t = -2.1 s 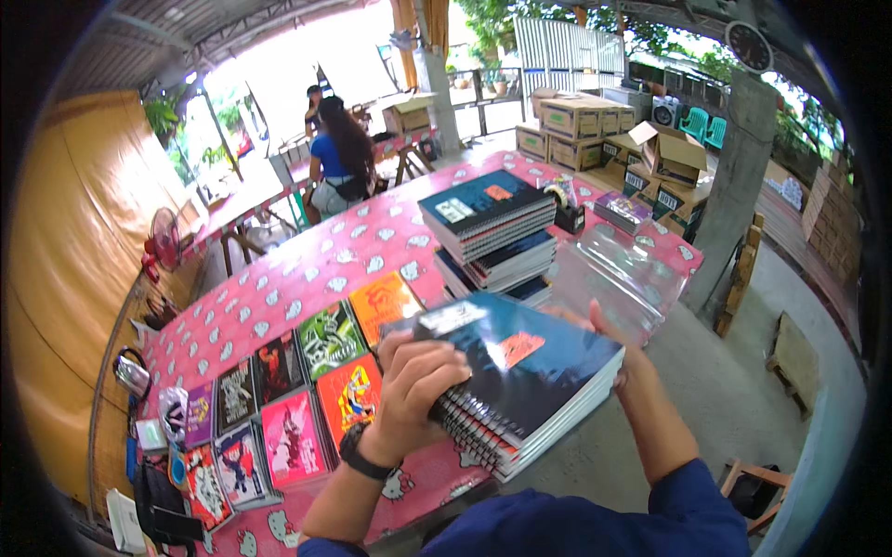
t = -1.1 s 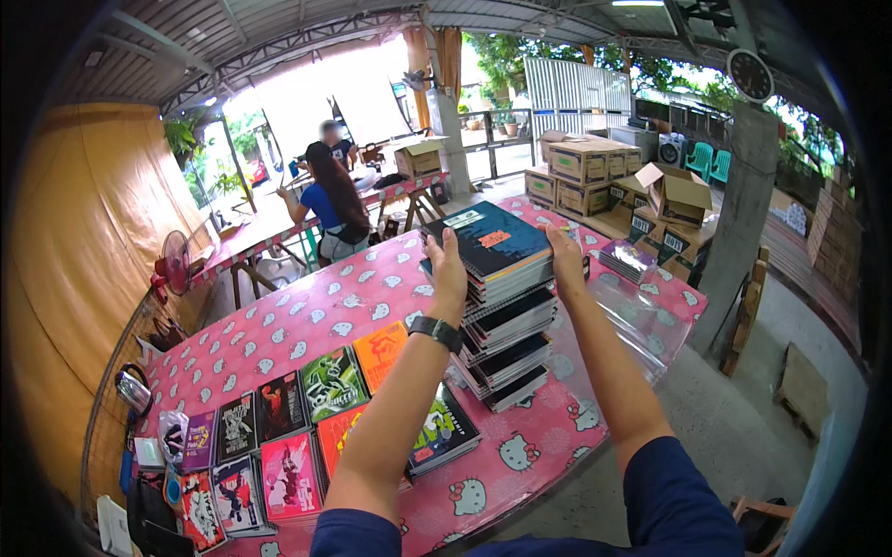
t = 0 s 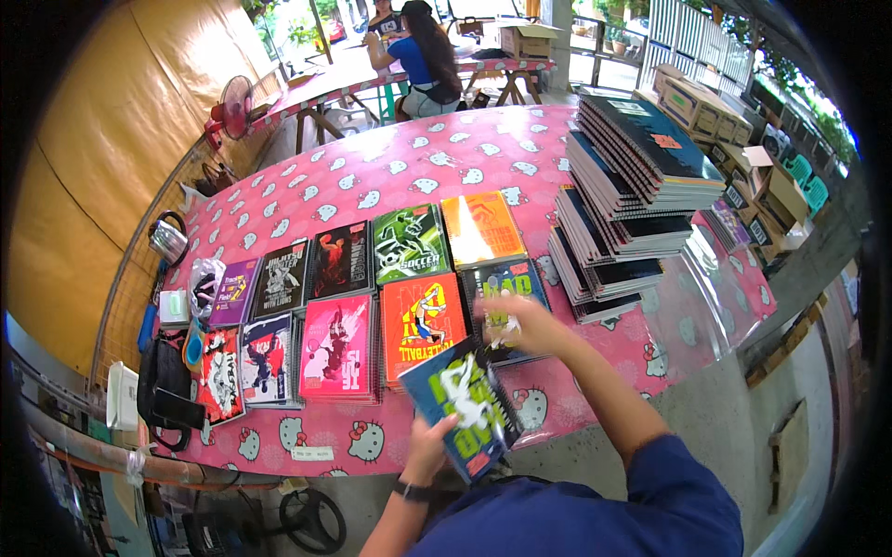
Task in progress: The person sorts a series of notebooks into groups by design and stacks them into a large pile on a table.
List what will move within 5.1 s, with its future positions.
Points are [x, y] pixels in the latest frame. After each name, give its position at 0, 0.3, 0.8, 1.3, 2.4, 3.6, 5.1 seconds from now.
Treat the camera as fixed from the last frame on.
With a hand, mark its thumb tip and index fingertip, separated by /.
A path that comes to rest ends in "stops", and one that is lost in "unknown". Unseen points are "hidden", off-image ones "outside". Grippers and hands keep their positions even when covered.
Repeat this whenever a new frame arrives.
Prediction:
bundle of spiral notebooks: [460, 407] [368, 476] [376, 453] [365, 466] [332, 479] [312, 466] [281, 468]
orange gymnastics notebook: [482, 227] [486, 228] [373, 446] [350, 464] hidden hidden hidden
red-orange volleyball notebook: [424, 323] [424, 323] [400, 334] [387, 434] hidden hidden hidden
green soccer notebook: [410, 242] [410, 242] [410, 242] [410, 242] [347, 478] hidden hidden
pink tennis notebook: [337, 345] [337, 345] [337, 345] [337, 345] [337, 349] [269, 448] hidden
black basketball notebook: [339, 259] [339, 259] [339, 259] [339, 259] [339, 259] [335, 465] hidden
navy and white karate notebook: [266, 359] [266, 359] [266, 359] [266, 359] [266, 359] [274, 356] [295, 467]
left hand: [456, 418]/[449, 395] [356, 487]/[350, 471] [308, 461]/[333, 442] [327, 459]/[337, 446] [300, 473]/[298, 461] [280, 463]/[279, 456] [260, 482]/[259, 475]
right hand: [494, 339]/[478, 308] [461, 267]/[468, 241] [408, 399]/[404, 371] [399, 453]/[391, 440] [350, 392]/[332, 366] [282, 399]/[286, 386] [269, 300]/[272, 297]

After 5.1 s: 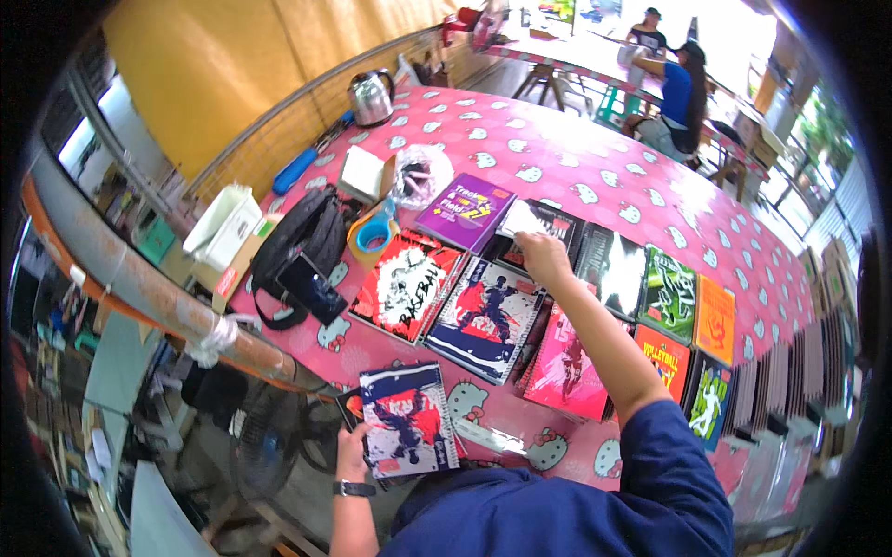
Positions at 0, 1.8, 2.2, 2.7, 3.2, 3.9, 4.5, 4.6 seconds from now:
bundle of spiral notebooks: [404, 421] [381, 415] [453, 382] [448, 381] [683, 471] [855, 350] [847, 336] [848, 339]
red baseball notebook: [407, 284] [400, 366] hidden hidden hidden hidden hidden hidden
purple track and field notebook: [464, 212] [372, 416] hidden hidden hidden hidden hidden hidden
left hand: [368, 424]/[369, 413] [353, 412]/[343, 389] [411, 412]/[401, 354] [426, 399]/[423, 373] [687, 478]/[689, 471] [857, 302]/[849, 302] [839, 265]/[835, 266] [839, 258]/[838, 261]
right hand: [520, 252]/[521, 249] [409, 405]/[427, 369] [470, 416]/[487, 350] [464, 428]/[508, 376] [741, 441]/[716, 415] unknown

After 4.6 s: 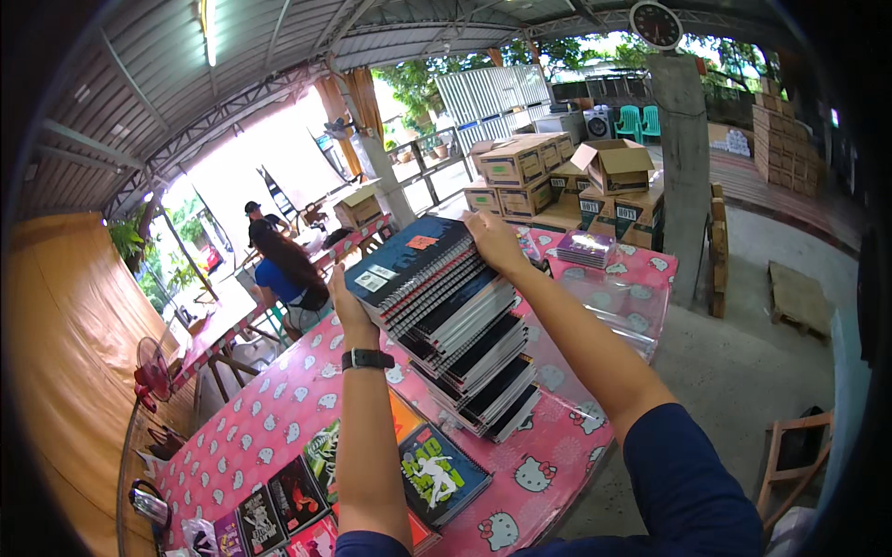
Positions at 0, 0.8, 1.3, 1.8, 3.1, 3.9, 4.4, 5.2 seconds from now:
bundle of spiral notebooks: hidden [437, 491] outside outside outside outside outside outside
orange gymnastics notebook: [401, 416] [401, 416] [390, 410] outside hidden hidden hidden hidden
red-orange volleyball notebook: [377, 521] [377, 521] [377, 521] [377, 521] outside hidden hidden hidden
green soccer notebook: [335, 458] [335, 458] [335, 458] [335, 458] outside outside hidden hidden
black basketball notebook: [294, 496] [294, 496] [294, 496] [294, 496] [294, 496] [295, 492] outside hidden
left hand: [332, 268]/[345, 261] outside/[409, 547] outside outside outside outside outside outside
right hand: [462, 214]/[469, 225] [469, 524]/[451, 515] [407, 393]/[416, 386] outside outside [316, 508]/[309, 499] outside [281, 535]/[280, 531]

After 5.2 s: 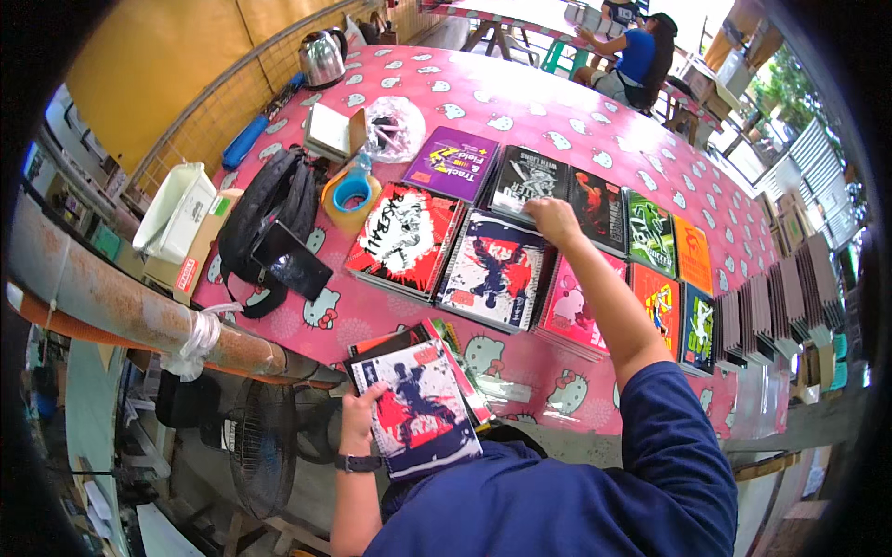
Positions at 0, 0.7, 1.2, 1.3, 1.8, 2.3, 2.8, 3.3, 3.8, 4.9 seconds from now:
bundle of spiral notebooks: [415, 408] [412, 388] [417, 388] [416, 399] [427, 404] [431, 374] [458, 344] [465, 350] [468, 352] [460, 374]
navy and white karate notebook: [415, 409] [406, 387] hidden hidden hidden hidden hidden hidden hidden hidden
black jiujitsu notebook: [528, 184] [463, 285] [401, 387] [400, 398] [416, 405] [417, 405] hidden hidden hidden hidden
red baseball notebook: [404, 237] [404, 237] [394, 248] [382, 299] [431, 308] [395, 294] hidden hidden hidden hidden
purple track and field notebook: [452, 163] [452, 163] [452, 163] [452, 163] [461, 161] [438, 317] hidden hidden hidden hidden
left hand: [383, 388]/[383, 379] [354, 361]/[372, 358] [357, 365]/[367, 356] [337, 356]/[363, 349] [356, 360]/[373, 355] [386, 358]/[381, 346] [398, 398]/[380, 324] [436, 381]/[413, 315] [440, 382]/[419, 328] [441, 385]/[431, 351]
right hand: [531, 217]/[532, 212] [516, 279]/[508, 270] [409, 292]/[408, 281] [419, 290]/[408, 287] [479, 175]/[490, 176] [462, 362]/[474, 338] [495, 387]/[505, 319] [484, 377]/[506, 309] [486, 375]/[519, 321] [494, 397]/[518, 342]

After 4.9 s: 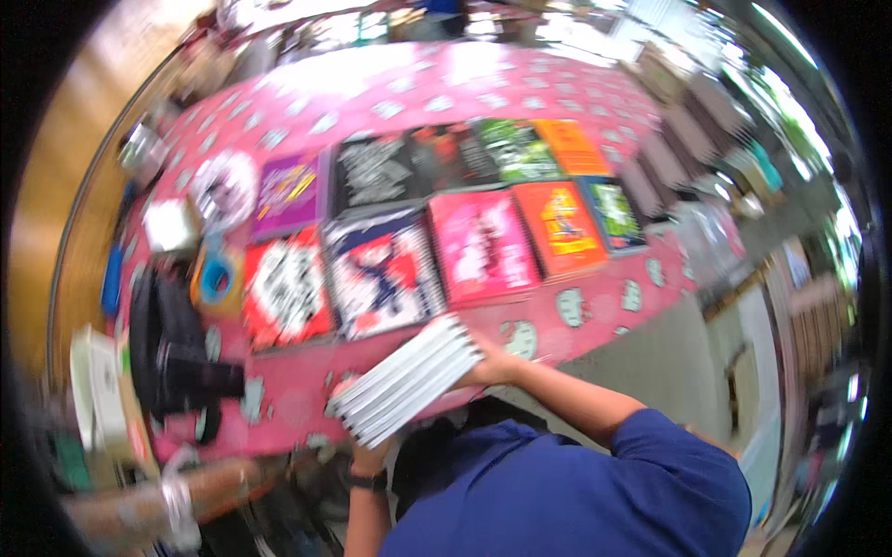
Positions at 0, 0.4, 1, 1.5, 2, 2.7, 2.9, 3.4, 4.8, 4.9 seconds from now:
bundle of spiral notebooks: [407, 382] [508, 354] [735, 162] [719, 95] [733, 104] [726, 98] stops
bundle of spiral notebooks: hidden hidden hidden hidden hidden [634, 264] [611, 289] [527, 373] [471, 390] [468, 396]
orange gymnastics notebook: [571, 148] [571, 148] [571, 148] [571, 148] [571, 148] [571, 148] [572, 146] [563, 204] hidden hidden
green soccer notebook: [519, 149] [519, 149] [519, 149] [519, 149] [519, 149] [519, 149] [519, 149] [519, 149] [458, 395] [458, 399]
left hand: [394, 408]/[365, 383] [484, 339]/[469, 319] [744, 150]/[767, 156] [706, 86]/[728, 77] [746, 72]/[736, 82] [598, 260]/[596, 259] [598, 293]/[581, 276] [492, 394]/[492, 371] [442, 406]/[431, 400] [444, 410]/[427, 403]
right hand: [447, 391]/[439, 326] [549, 312]/[515, 290] [774, 171]/[755, 144] [749, 100]/[736, 88] [760, 108]/[753, 107] [650, 263]/[630, 246] [565, 179]/[566, 149] [616, 239]/[602, 223] [503, 279]/[490, 254] [504, 296]/[492, 286]

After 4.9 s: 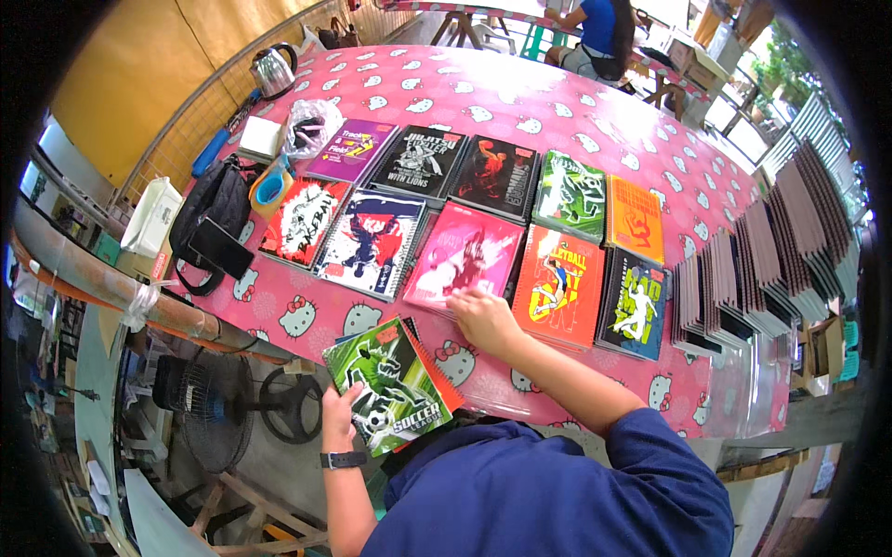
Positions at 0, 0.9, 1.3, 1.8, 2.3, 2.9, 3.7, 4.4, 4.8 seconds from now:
bundle of spiral notebooks: [390, 386] [328, 355] [320, 346] [317, 352] [307, 348] [299, 361] [279, 342] [294, 303] [301, 311]
pink tennis notebook: [464, 259] [339, 359] hidden hidden hidden hidden hidden hidden hidden
black basketball notebook: [496, 175] [482, 168] [312, 342] hidden hidden hidden hidden hidden hidden
navy and white karate notebook: [371, 242] [371, 242] [370, 236] [315, 351] hidden hidden hidden hidden hidden
black jiujitsu notebook: [420, 160] [420, 160] [420, 160] [416, 156] [295, 344] hidden hidden hidden hidden
red baseball notebook: [304, 220] [304, 220] [304, 220] [304, 220] [297, 218] [297, 361] hidden hidden hidden
purple track and field notebook: [350, 149] [350, 149] [350, 149] [350, 149] [350, 149] [344, 149] [270, 347] hidden hidden
left hand: [360, 381]/[355, 368] [296, 348]/[295, 337] [295, 343]/[300, 336] [291, 351]/[298, 349] [280, 341]/[292, 336] [275, 355]/[281, 348] [263, 356]/[255, 330] [272, 340]/[266, 301] [291, 344]/[275, 308]
right hand: [458, 317]/[453, 303] [481, 205]/[483, 201] [361, 292]/[359, 257] [398, 183]/[402, 163] [292, 273]/[301, 237] [337, 174]/[344, 158] [294, 331]/[322, 289] [306, 335]/[339, 262] [307, 334]/[336, 278]

